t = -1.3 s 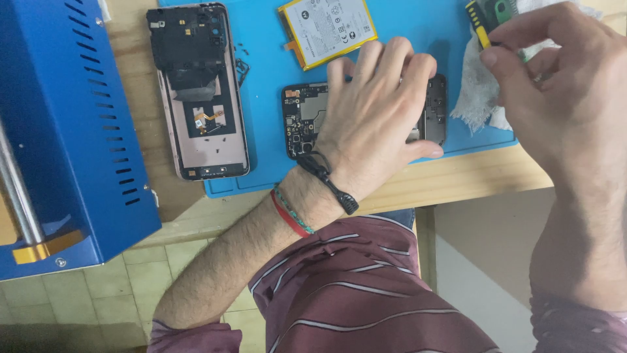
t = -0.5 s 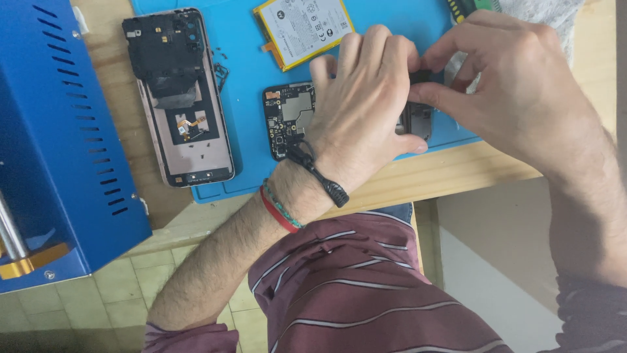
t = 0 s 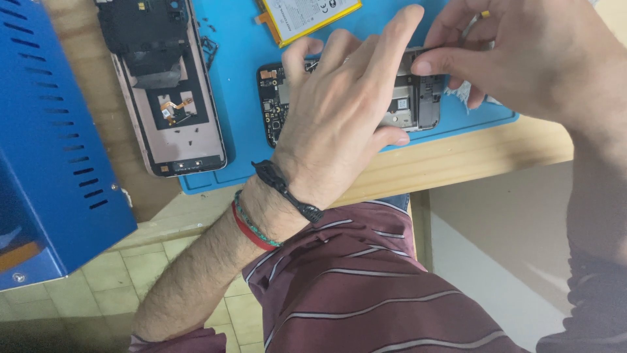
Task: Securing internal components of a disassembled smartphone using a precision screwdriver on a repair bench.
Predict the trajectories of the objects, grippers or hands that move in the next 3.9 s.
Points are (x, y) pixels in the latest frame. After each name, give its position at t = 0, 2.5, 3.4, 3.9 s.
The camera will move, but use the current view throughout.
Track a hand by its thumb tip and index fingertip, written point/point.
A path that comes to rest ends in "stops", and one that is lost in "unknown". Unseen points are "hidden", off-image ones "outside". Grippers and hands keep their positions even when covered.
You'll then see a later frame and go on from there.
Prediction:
left hand: (406, 149)/(415, 17) (272, 157)/(275, 137) (279, 136)/(270, 124) (292, 122)/(280, 109)
right hand: (415, 65)/(440, 60) outside (512, 12)/outside (515, 8)/outside

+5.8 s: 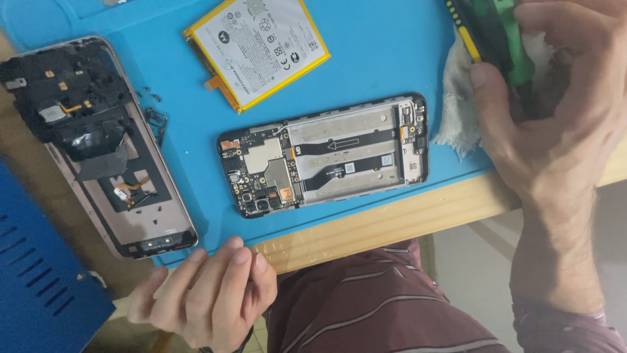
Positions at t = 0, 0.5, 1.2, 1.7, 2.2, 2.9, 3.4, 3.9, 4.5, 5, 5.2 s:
large black motherboard cover with foil: (71, 108) (71, 108) (71, 108) (71, 108) (71, 108) (71, 108) (71, 108) (71, 108) (71, 108) (71, 108) (80, 90)
left hand: (253, 260)/(243, 253) (247, 255)/(240, 244) (275, 254)/(271, 247) (426, 160)/(415, 125) (424, 135)/(422, 115) (418, 153)/(413, 132) (407, 179)/(416, 150) (389, 223)/(401, 187) (16, 213)/outside outside (14, 114)/outside
right hand: (486, 62)/(533, 23) (459, 168)/(447, 148) (420, 172)/(419, 144) (436, 184)/(432, 157) (432, 179)/(421, 148) (427, 192)/(418, 161) (443, 203)/(438, 171) (449, 166)/(433, 148) (448, 154)/(442, 128) (439, 160)/(430, 145) (440, 161)/(430, 143)

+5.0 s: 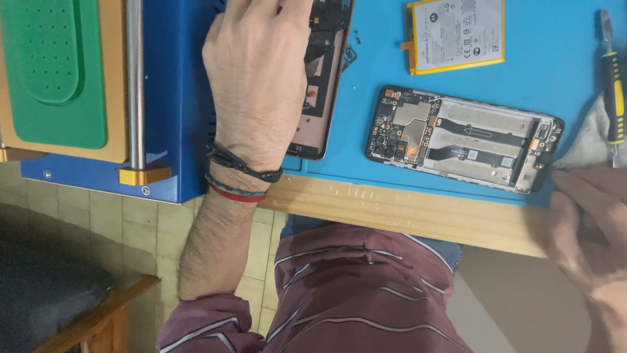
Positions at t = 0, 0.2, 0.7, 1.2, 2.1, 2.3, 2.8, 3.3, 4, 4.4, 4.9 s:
small black speaker cover: hidden hidden hidden (456, 141) (535, 185) (537, 183) (524, 184) (551, 195) (563, 165) (548, 162) (547, 164)
large black motherboard cover with foil: (327, 24) (327, 22) (331, 26) (301, 31) stops
left hand: (268, 26)/outside (287, 18)/outside (313, 31)/(319, 13) (434, 132)/(442, 118) (523, 163)/(522, 164) (518, 165)/(520, 167) (513, 174)/(507, 178) (520, 162)/(555, 168) (524, 124)/(546, 110) (530, 158)/(544, 130) (496, 197)/(554, 119)
right hand: (562, 192)/(560, 176) (563, 193)/(560, 175) (571, 185)/(565, 173) (559, 192)/(564, 167) (525, 199)/(542, 148) (556, 185)/(543, 151) (594, 198)/(577, 168) (582, 196)/(607, 153) (577, 155)/(602, 132) (553, 144)/(570, 119) (552, 149)/(567, 120)

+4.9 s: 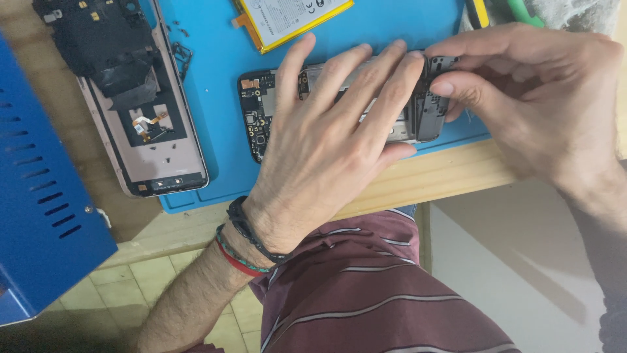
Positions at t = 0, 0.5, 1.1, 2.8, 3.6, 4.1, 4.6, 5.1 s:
small black speaker cover: (434, 100) (430, 113) hidden (426, 114) stops
green and black screwdriver: (522, 12) (522, 12) (522, 12) hidden hidden (597, 64) (592, 59) (581, 47)
left hand: (404, 149)/(413, 55) (426, 146)/(423, 33) (427, 141)/(419, 63) (130, 182)/(126, 186) (195, 143)/(192, 155) (444, 72)/(435, 104) (455, 63)/(437, 95) (438, 46)/(445, 87)
right hand: (431, 85)/(435, 46) (424, 94)/(437, 51) (450, 107)/(425, 94) unknown

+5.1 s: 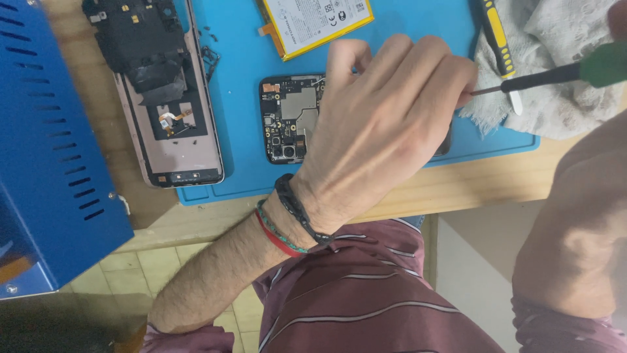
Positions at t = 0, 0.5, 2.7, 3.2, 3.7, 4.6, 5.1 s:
green and black screwdriver: (588, 69) (557, 91) hidden hidden (525, 73) (575, 78) (574, 88)
left hand: (442, 60)/(448, 99) (429, 76)/(445, 98) (147, 179)/(135, 156) (144, 140)/(148, 157) (125, 164)/(160, 185) (171, 162)/(169, 193) (421, 110)/(428, 135)
right hand: (620, 122)/(580, 86) (613, 95)/(585, 111) unknown

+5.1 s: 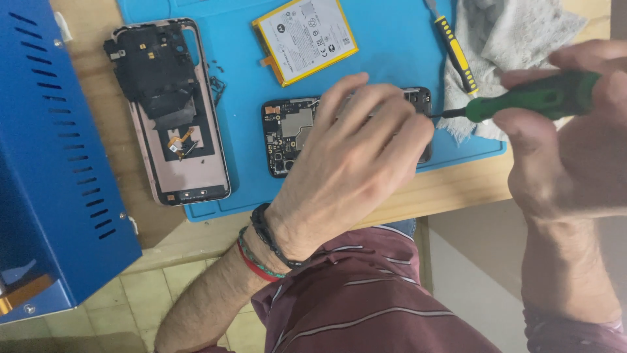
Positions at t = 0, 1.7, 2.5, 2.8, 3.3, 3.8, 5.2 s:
green and black screwdriver: (519, 102) (560, 149) (531, 151) (535, 121) (528, 114) (496, 126) hidden
left hand: (399, 124)/(407, 144) (423, 123)/(424, 146) (393, 122)/(391, 145) (360, 114)/(378, 150) (371, 111)/(390, 139) (396, 113)/(387, 153) (205, 198)/(210, 188)
right hand: (503, 106)/(564, 60) (604, 163)/(584, 115) (597, 163)/(539, 125) (589, 143)/(555, 110) (559, 132)/(545, 101) (516, 133)/(498, 133) unknown

